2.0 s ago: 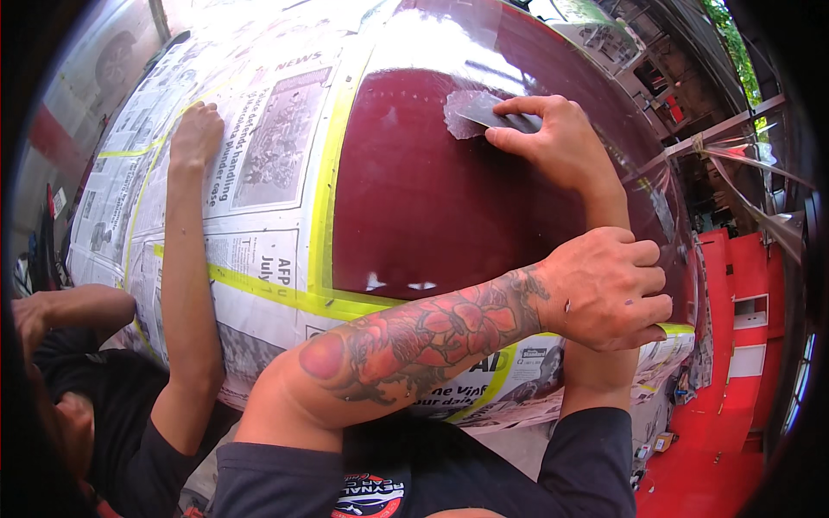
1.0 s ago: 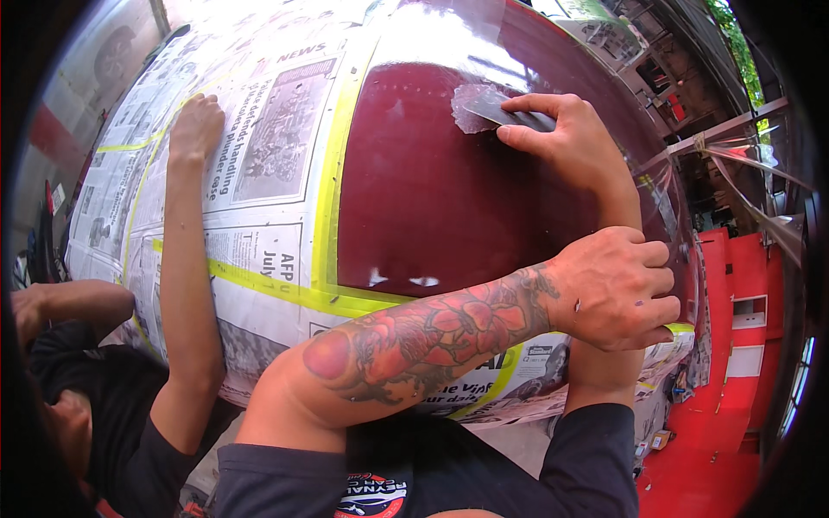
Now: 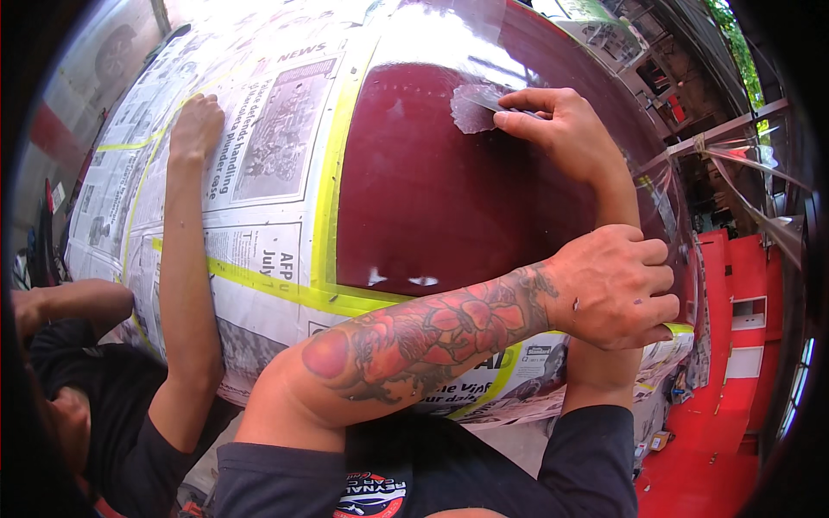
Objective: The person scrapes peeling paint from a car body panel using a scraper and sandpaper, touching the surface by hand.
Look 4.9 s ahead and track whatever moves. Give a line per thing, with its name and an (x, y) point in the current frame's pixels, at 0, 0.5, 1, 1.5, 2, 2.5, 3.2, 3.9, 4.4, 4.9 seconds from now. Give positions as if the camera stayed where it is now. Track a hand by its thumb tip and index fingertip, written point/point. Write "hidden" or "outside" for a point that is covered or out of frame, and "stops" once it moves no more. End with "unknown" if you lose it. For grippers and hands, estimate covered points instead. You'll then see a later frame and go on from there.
flat gray metal scraper: (508, 107) (501, 108) (510, 114) (511, 109) (512, 106) (533, 127) (597, 104) (487, 107) (489, 103) (486, 96)
right hand: (499, 119)/(506, 105) (492, 125)/(502, 103) (507, 135)/(518, 106) (509, 131)/(515, 105) (512, 124)/(518, 100) (529, 160)/(539, 111) (601, 103)/(599, 77) (512, 129)/(482, 102) (515, 124)/(486, 102) (513, 115)/(482, 93)

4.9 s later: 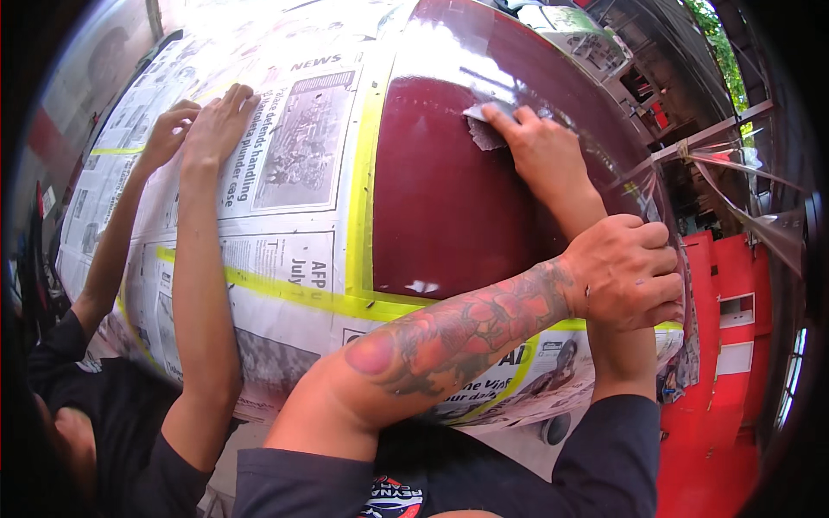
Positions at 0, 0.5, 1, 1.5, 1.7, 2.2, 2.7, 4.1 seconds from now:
flat gray metal scraper: (492, 115) (488, 122) (485, 122) (493, 119) (495, 136) (489, 123) (486, 119) (569, 100)
left hand: (665, 307)/(656, 288) (661, 311)/(652, 290) (660, 313)/(653, 295) (657, 314)/(653, 293) (654, 313)/(654, 293) (655, 315)/(654, 295) (659, 316)/(653, 292) (649, 322)/(653, 301)
right hand: (517, 133)/(489, 112) (519, 138)/(487, 114) (523, 140)/(487, 114) (519, 138)/(490, 117) (524, 146)/(490, 126) (520, 142)/(488, 122) (517, 135)/(483, 112) (567, 96)/(570, 79)

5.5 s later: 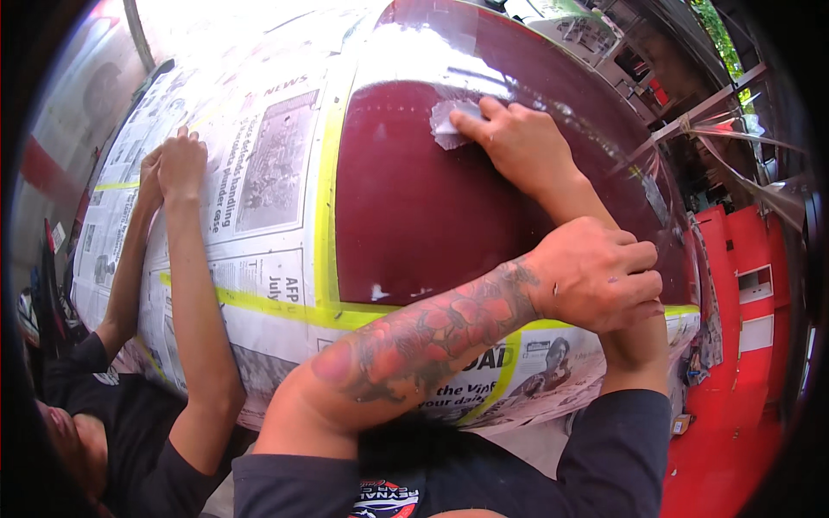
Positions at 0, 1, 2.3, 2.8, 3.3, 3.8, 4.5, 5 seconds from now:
flat gray metal scraper: (464, 120) (465, 116) (462, 122) (485, 106) (469, 101) (558, 101) (503, 112) (526, 118)
left hand: (647, 306)/(641, 293) (650, 313)/(643, 296) (657, 328)/(649, 304) (663, 325)/(654, 300) (655, 319)/(650, 295) (648, 317)/(656, 296) (641, 322)/(657, 302) (646, 325)/(661, 302)
right hand: (490, 129)/(461, 114) (485, 127)/(461, 116) (486, 124)/(460, 111) (507, 114)/(480, 103) (495, 115)/(465, 100) (557, 83)/(567, 73) (503, 99)/(506, 85) (516, 101)/(516, 95)

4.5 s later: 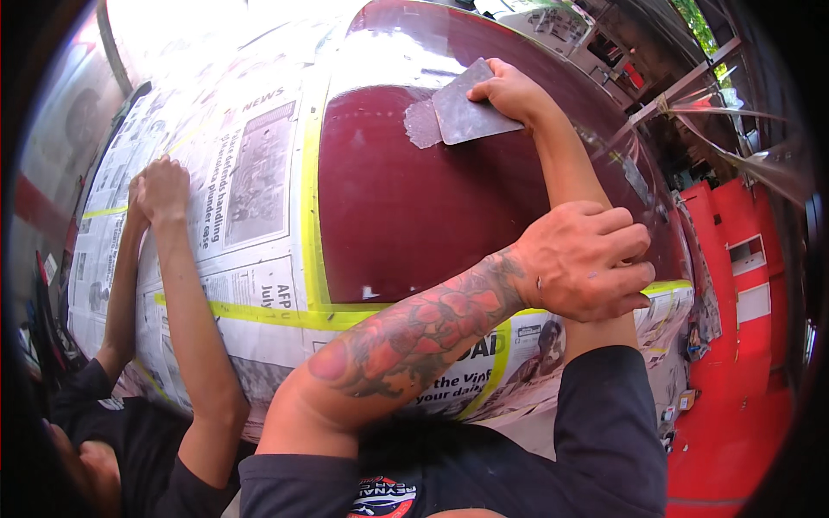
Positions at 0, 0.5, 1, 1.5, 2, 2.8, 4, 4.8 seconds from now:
flat gray metal scraper: (473, 106) (496, 110) (465, 112) (420, 108) (444, 117) (430, 118) (557, 89) (461, 57)
left hand: (627, 295)/(641, 273) (632, 297)/(644, 273) (630, 304)/(633, 277) (622, 303)/(636, 272) (637, 309)/(634, 277) (635, 300)/(646, 268) (624, 271)/(630, 247) (420, 41)/(427, 52)
right hand: (471, 94)/(474, 80) (484, 95)/(484, 89) (465, 91)/(464, 81) (432, 93)/(431, 85) (444, 96)/(442, 75) (438, 96)/(438, 71) (577, 72)/(573, 66) (477, 121)/(480, 94)

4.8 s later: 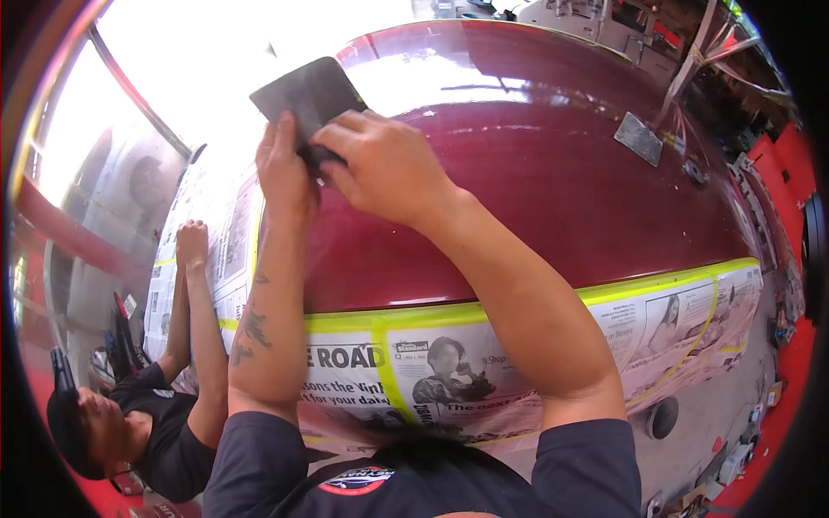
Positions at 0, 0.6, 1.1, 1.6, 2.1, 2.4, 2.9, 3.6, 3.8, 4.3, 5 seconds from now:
flat gray metal scraper: (311, 104) (335, 162) (329, 157) (328, 156) (335, 151) (332, 146) (336, 153) (338, 148) (326, 153) (331, 156) (383, 99)
left hand: (279, 109)/(302, 107) (320, 174)/(336, 149) (325, 155)/(332, 141) (314, 156)/(329, 140) (324, 152)/(340, 136) (331, 150)/(343, 134) (343, 152)/(348, 135) (325, 150)/(352, 129) (317, 154)/(344, 136) (333, 159)/(353, 137) (388, 107)/(393, 83)
right hand: (335, 151)/(329, 128) (420, 121)/(416, 107) (406, 154)/(408, 135) (414, 150)/(410, 139) (421, 148)/(413, 135) (425, 147)/(414, 135) (420, 143)/(410, 133) (429, 143)/(417, 135) (430, 146)/(417, 139) (424, 143)/(410, 138) (406, 129)/(415, 86)

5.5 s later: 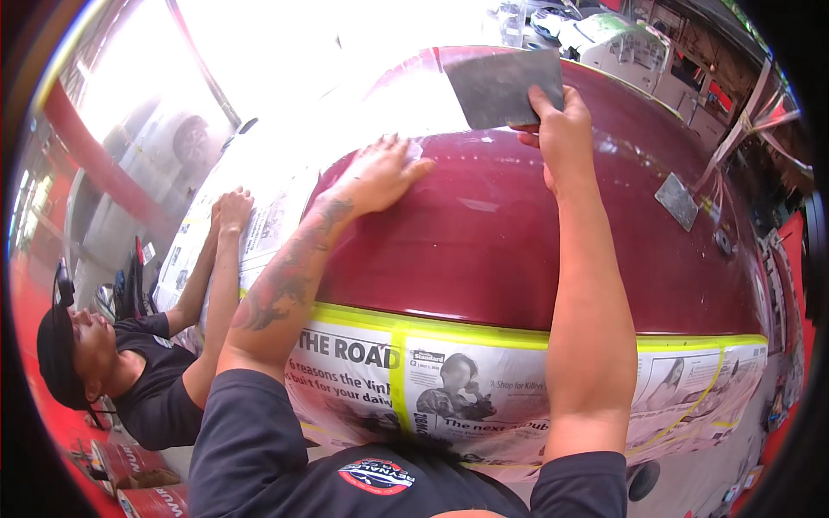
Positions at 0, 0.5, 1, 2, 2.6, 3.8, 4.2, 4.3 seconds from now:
flat gray metal scraper: (505, 89) (495, 121) (511, 122) (469, 93) (465, 95) (474, 123) (493, 131) (494, 134)
left hand: (435, 166)/(408, 136) (419, 188)/(402, 158) (392, 206)/(396, 185) (408, 227)/(399, 214) (406, 225)/(399, 212) (388, 213)/(389, 189) (393, 217)/(393, 196) (394, 217)/(393, 198)
right hand: (529, 85)/(534, 86) (516, 111)/(528, 104) (525, 122)/(537, 117) (468, 123)/(479, 104) (473, 119)/(480, 104) (482, 134)/(516, 111) (500, 133)/(521, 114) (505, 133)/(530, 115)

